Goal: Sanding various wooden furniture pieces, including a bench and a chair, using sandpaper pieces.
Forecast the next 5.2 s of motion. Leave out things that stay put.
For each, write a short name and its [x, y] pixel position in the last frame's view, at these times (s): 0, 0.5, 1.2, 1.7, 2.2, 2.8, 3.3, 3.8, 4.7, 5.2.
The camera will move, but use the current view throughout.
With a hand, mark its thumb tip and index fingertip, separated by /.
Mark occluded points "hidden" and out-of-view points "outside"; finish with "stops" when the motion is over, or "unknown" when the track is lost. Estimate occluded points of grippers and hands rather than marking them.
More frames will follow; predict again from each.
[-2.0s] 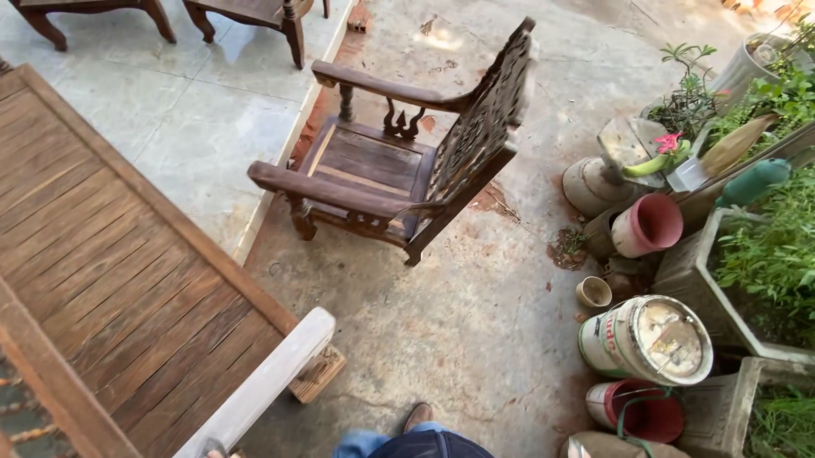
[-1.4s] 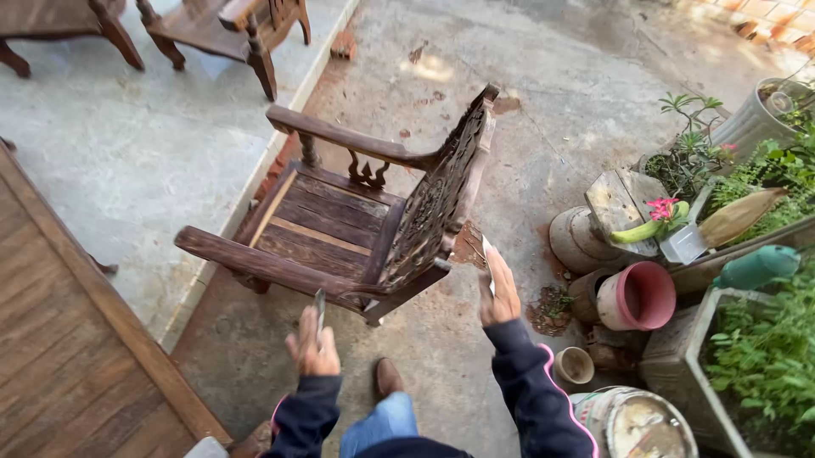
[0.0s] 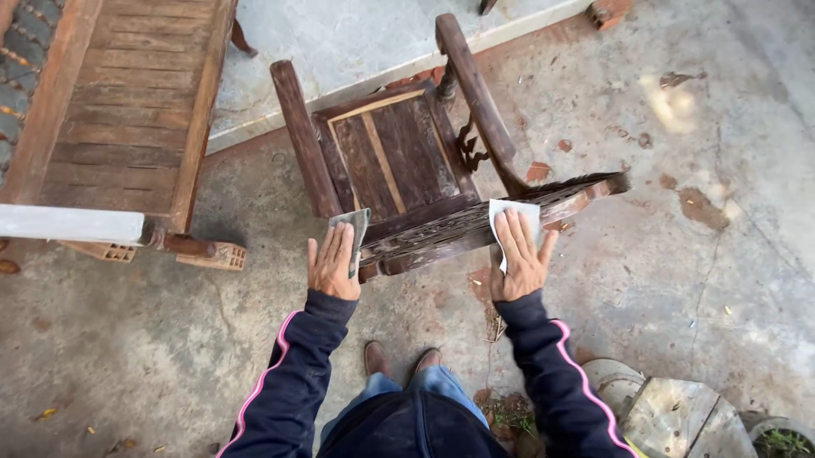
grey folded sandpaper: [350, 233] [413, 226] [529, 224] [513, 229] [495, 249] [503, 248] [509, 240] [540, 224] [514, 216] [506, 204]
white sandpaper piece: [513, 228] [564, 205] [642, 181] [652, 186] [660, 183] [659, 183] [652, 188] [649, 184] [615, 199] [640, 178]
left hand: [351, 255]/[347, 224] [434, 253]/[420, 219] [542, 257]/[537, 225] [534, 265]/[526, 229] [520, 269]/[507, 244] [532, 266]/[522, 242] [536, 265]/[527, 236] [543, 256]/[532, 229] [522, 244]/[520, 204] [516, 239]/[514, 201]
right hand: [486, 254]/[489, 217] [550, 231]/[561, 191] [637, 213]/[635, 175] [636, 209]/[645, 175] [641, 208]/[652, 172] [640, 210]/[652, 174] [637, 216]/[646, 178] [632, 209]/[642, 173] [600, 228]/[600, 187] [628, 213]/[627, 174]

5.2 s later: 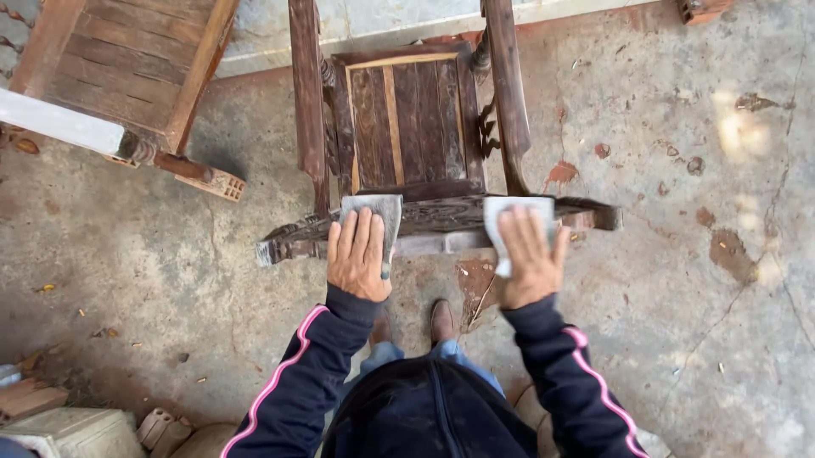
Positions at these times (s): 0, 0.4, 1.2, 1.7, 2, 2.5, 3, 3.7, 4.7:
white sandpaper piece: [517, 226] [541, 230] [564, 234] [504, 242] [559, 229] [527, 236] [519, 230] [460, 223] [462, 240]
left hand: [377, 261]/[375, 222] [373, 261]/[371, 217] [375, 260]/[374, 217] [370, 258]/[369, 215] [373, 258]/[369, 214] [373, 251]/[371, 211] [373, 248]/[367, 210] [364, 256]/[359, 209] [364, 253]/[358, 208]
right hand: [500, 260]/[501, 220] [508, 257]/[523, 221] [526, 257]/[539, 228] [488, 266]/[507, 229] [521, 252]/[537, 224] [519, 250]/[529, 223] [501, 258]/[504, 225] [441, 270]/[446, 220] [457, 260]/[452, 225]

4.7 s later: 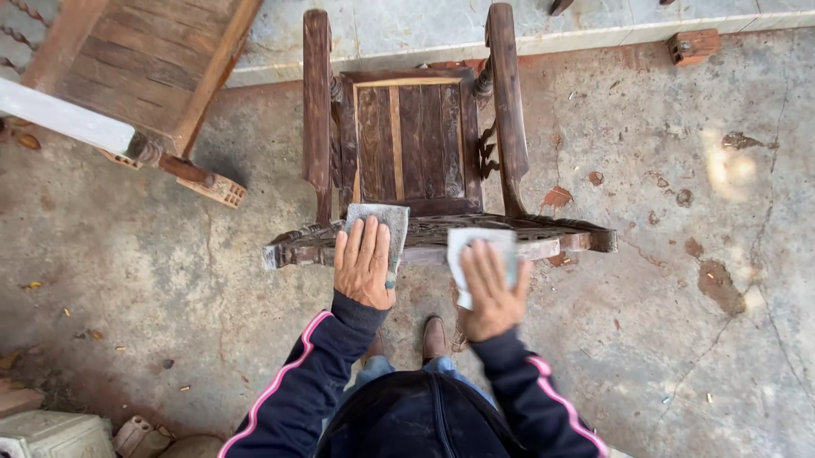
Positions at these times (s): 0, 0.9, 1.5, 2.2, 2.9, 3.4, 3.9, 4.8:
grey folded sandpaper: [377, 232] [374, 222] [368, 231] [425, 258] [338, 260] [405, 262] [422, 262] [364, 323]
white sandpaper piece: [481, 260] [480, 249] [496, 251] [526, 240] [532, 245] [528, 240] [522, 236] [537, 252]
left hand: [382, 267]/[381, 222] [384, 262]/[379, 223] [382, 270]/[376, 229] [424, 282]/[415, 259] [372, 275]/[346, 254] [406, 279]/[403, 267] [435, 280]/[422, 264] [349, 346]/[365, 324]
right hand: [475, 279]/[473, 244] [450, 281]/[470, 247] [472, 272]/[481, 243] [509, 261]/[520, 235] [517, 265]/[529, 237] [515, 262]/[526, 234] [512, 258]/[521, 230] [521, 272]/[534, 242]

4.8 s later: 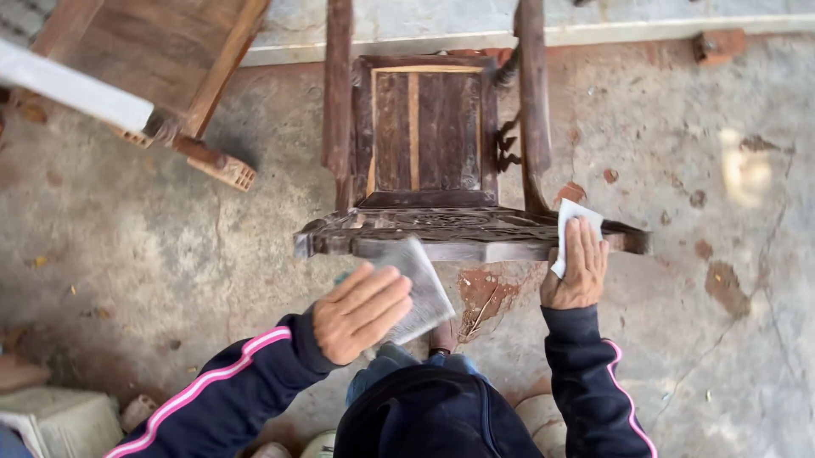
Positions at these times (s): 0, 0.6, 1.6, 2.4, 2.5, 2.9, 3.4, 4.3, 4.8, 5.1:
grey folded sandpaper: [405, 293] [450, 273] [439, 258] [433, 258] [430, 255] [429, 251] [421, 251] [417, 252] stops
white sandpaper piece: [577, 230] [599, 243] [530, 264] [546, 262] [522, 269] [550, 254] [581, 241] [575, 234] [542, 252] [583, 245]
left hand: [388, 315]/[407, 293] [445, 288]/[467, 277] [430, 280]/[447, 262] [424, 268]/[439, 253] [421, 268]/[437, 251] [419, 262]/[435, 245] [414, 264]/[429, 246] [409, 265]/[423, 248] stops
right hand: [557, 251]/[574, 221] [576, 264]/[594, 233] [514, 288]/[533, 251] [535, 283]/[552, 257] [526, 290]/[536, 257] [543, 274]/[558, 243] [554, 262]/[566, 237] [553, 254]/[567, 228] [532, 275]/[545, 244] [554, 261]/[573, 242]

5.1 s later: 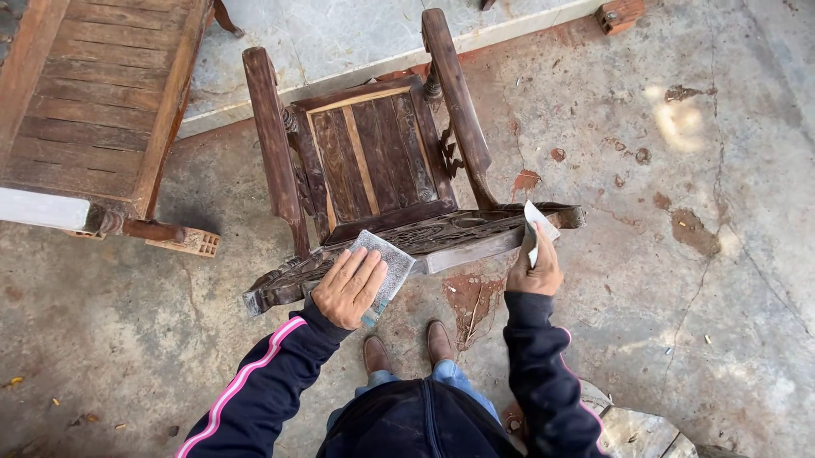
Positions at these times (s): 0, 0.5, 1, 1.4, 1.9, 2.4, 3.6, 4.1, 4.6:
grey folded sandpaper: [378, 267] [376, 264] [385, 257] [390, 275] [362, 272] [359, 276] [299, 274] [374, 260] [413, 252]
white sandpaper piece: [539, 229] [525, 229] [459, 254] [476, 258] [469, 269] [471, 260] stops
left hand: [374, 280]/[382, 261] [373, 278]/[381, 258] [382, 275]/[391, 251] [390, 297]/[383, 270] [370, 287]/[348, 266] [372, 283]/[349, 276] [326, 279]/[302, 270] [377, 271]/[355, 261] [421, 276]/[403, 261]
right hand: [516, 249]/[529, 228] [504, 250]/[510, 226] [467, 287]/[464, 243] [474, 287]/[462, 254] [475, 299]/[455, 266] [480, 280]/[459, 258] [474, 275]/[456, 251] stops

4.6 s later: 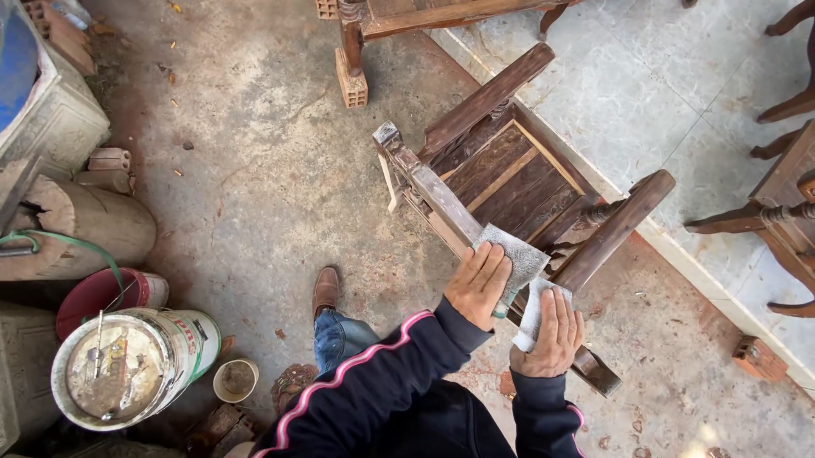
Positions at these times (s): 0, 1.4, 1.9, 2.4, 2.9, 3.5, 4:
grey folded sandpaper: [509, 262] [460, 215] [488, 234] [511, 266] [484, 248] [450, 201] [469, 245]
white sandpaper piece: [544, 309] [543, 310] [544, 304] [542, 312] [538, 312] [534, 318] [527, 319]
left hand: [488, 284]/[499, 258] [455, 241]/[470, 215] [480, 267]/[489, 239] [484, 278]/[498, 252] [464, 262]/[477, 237] [440, 234]/[451, 204] [453, 260]/[461, 243]

